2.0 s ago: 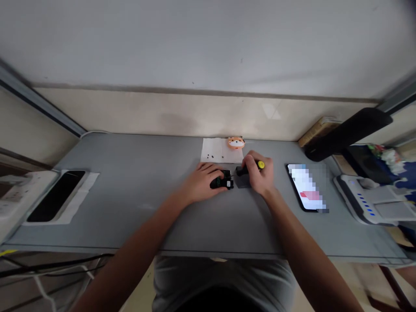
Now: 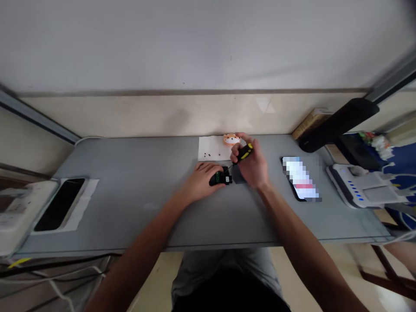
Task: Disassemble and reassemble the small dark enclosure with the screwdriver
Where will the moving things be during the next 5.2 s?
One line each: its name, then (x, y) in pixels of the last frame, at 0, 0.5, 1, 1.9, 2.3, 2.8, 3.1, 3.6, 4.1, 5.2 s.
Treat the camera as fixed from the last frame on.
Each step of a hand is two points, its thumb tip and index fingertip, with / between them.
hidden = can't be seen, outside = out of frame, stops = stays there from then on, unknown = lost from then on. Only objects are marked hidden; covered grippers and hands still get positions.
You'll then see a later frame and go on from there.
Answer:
right hand: (258, 135)/(238, 140) (239, 149)/(244, 154) (238, 152)/(241, 160) (249, 145)/(244, 153) (254, 135)/(241, 147) (255, 139)/(237, 144) (238, 148)/(246, 155) (246, 145)/(249, 153) (242, 147)/(245, 151) (248, 139)/(242, 146)

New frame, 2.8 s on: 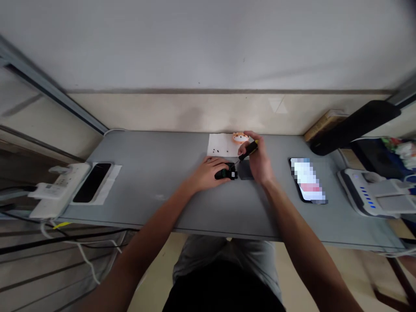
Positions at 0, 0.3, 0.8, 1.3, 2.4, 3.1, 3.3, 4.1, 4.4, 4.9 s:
left hand: (230, 178)/(228, 173) (229, 178)/(229, 173) (230, 178)/(228, 172) (229, 178)/(229, 172) (227, 174)/(229, 171) (207, 150)/(213, 154) (215, 157)/(217, 154) (214, 158)/(218, 159) (213, 158)/(217, 159) (211, 158)/(215, 155)
right hand: (261, 136)/(245, 140) (245, 144)/(252, 152) (252, 141)/(255, 149) (249, 143)/(252, 148) (256, 137)/(249, 144) (252, 137)/(247, 142) (256, 137)/(246, 143) (251, 139)/(244, 145) stops

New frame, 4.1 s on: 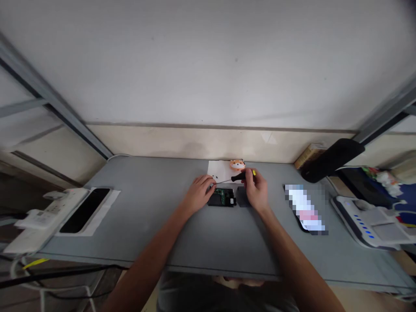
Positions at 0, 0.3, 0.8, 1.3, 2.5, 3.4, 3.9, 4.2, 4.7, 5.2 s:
black and yellow screwdriver: (239, 177) (238, 177) (238, 178) (236, 180) (235, 181) (229, 180) (221, 175) (222, 174) (222, 177) (223, 177)
dark gray enclosure cover: (244, 198) (244, 198) (244, 198) (244, 198) (244, 198) (249, 199) (255, 195) stops
right hand: (246, 169)/(240, 174) (246, 169)/(240, 174) (244, 169)/(239, 176) (241, 171)/(237, 177) (240, 172)/(236, 177) (230, 173)/(230, 176) (219, 166)/(223, 174) (219, 163)/(225, 173) (221, 167)/(223, 173) (222, 170)/(224, 175)

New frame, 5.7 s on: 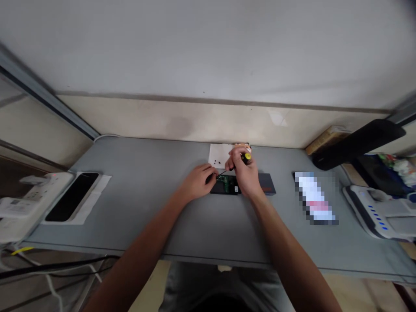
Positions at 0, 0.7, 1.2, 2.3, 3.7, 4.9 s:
black and yellow screwdriver: (235, 165) (237, 162) (238, 163) (238, 165) (263, 178) (247, 163)
dark enclosure base with green circuit board: (225, 185) (225, 184) (226, 185) (225, 185) (227, 185) (235, 186)
dark gray enclosure cover: (264, 184) (264, 184) (264, 184) (264, 184) (261, 181) (235, 181)
left hand: (214, 174)/(218, 178) (214, 174)/(218, 178) (214, 174)/(218, 177) (214, 174)/(218, 178) (217, 192)/(221, 163) (224, 186)/(225, 180)
right hand: (235, 149)/(232, 156) (256, 143)/(239, 150) (259, 145)/(241, 151) (258, 146)/(236, 149) (255, 185)/(250, 175) (256, 152)/(246, 163)

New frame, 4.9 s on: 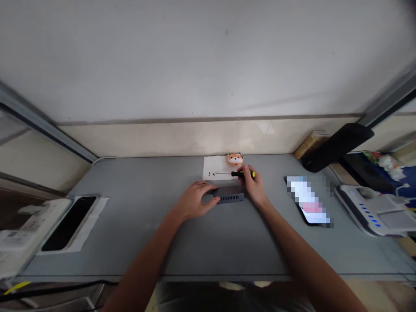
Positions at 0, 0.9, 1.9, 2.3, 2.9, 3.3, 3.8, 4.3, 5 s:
black and yellow screwdriver: (238, 173) (248, 176) (246, 178) (237, 175) (241, 171) (253, 173) (256, 177) stops
left hand: (218, 197)/(219, 191) (213, 181)/(213, 195) (205, 190)/(214, 192) (205, 190)/(215, 194) (215, 192)/(222, 192) (208, 189)/(215, 190) (211, 168)/(217, 173) (227, 190)/(233, 188) (225, 190)/(233, 191)
right hand: (243, 163)/(237, 173) (261, 159)/(250, 173) (258, 160)/(247, 174) (243, 167)/(235, 174) (251, 163)/(239, 170) (268, 155)/(255, 170) (274, 155)/(260, 174) (267, 156)/(259, 173) (270, 156)/(262, 172)

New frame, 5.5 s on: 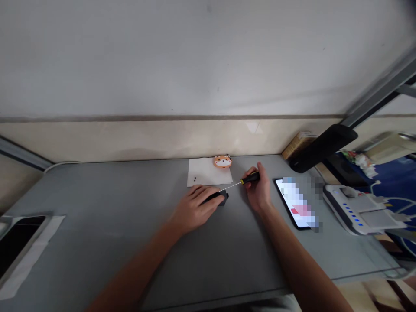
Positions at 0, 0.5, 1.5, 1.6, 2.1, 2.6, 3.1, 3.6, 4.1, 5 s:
black and yellow screwdriver: (246, 179) (230, 177) (220, 182) (219, 181) (223, 182) (233, 177) (245, 171) (244, 171) (247, 170) (248, 179)
left hand: (215, 201)/(225, 200) (184, 178)/(192, 178) (192, 179)/(194, 179) (192, 179)/(193, 180) (192, 181)/(194, 181) (194, 187)/(196, 182) (208, 193)/(207, 191) (208, 193)/(209, 194) (206, 217)/(215, 196) (204, 188)/(205, 200)
right hand: (257, 160)/(250, 175) (238, 166)/(231, 175) (223, 178)/(218, 179) (223, 179)/(218, 180) (227, 175)/(221, 180) (244, 166)/(233, 174) (255, 158)/(244, 169) (255, 159)/(243, 169) (258, 159)/(246, 167) (258, 163)/(251, 173)

